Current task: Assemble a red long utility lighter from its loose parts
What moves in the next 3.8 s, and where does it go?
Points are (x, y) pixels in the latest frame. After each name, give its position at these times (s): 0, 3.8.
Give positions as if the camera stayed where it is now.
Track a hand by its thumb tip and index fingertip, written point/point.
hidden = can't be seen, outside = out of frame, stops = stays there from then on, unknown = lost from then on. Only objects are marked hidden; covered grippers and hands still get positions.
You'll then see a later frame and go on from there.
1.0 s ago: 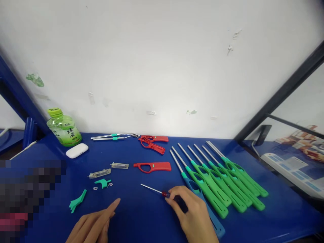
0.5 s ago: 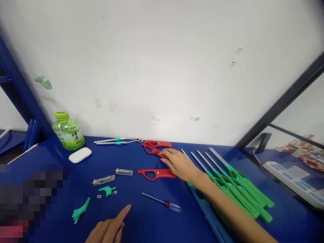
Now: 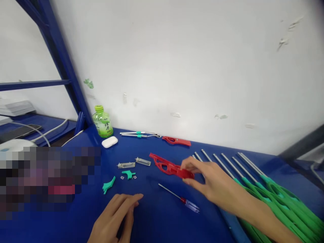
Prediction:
metal nozzle tube with green collar and wires: (139, 136) (125, 228)
left hand: (127, 202)/(137, 194) (119, 229)/(129, 242)

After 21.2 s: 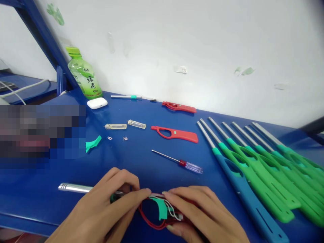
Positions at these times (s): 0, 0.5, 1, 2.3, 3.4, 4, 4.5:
red open lighter housing half: (175, 212) (176, 209) (177, 206) stops
clear fuel tank: (137, 124) (137, 124) (137, 124) (166, 151) (164, 157) (164, 156) (166, 152)
small metal valve lever: (110, 138) (110, 138) (110, 138) hidden (145, 146) (152, 151) (154, 152)

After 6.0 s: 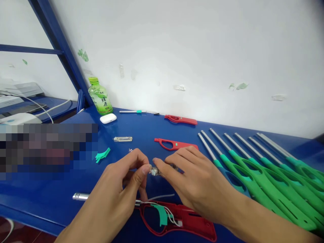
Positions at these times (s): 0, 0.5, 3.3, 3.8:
clear fuel tank: (161, 171) (159, 175) hidden (186, 189)
small metal valve lever: (151, 169) (149, 174) hidden (175, 189)
left hand: (152, 161)/(146, 180) (154, 160)/(142, 184) (160, 190)/(165, 203) (162, 187)/(163, 197)
right hand: (167, 167)/(155, 162) (163, 173)/(153, 166) unknown

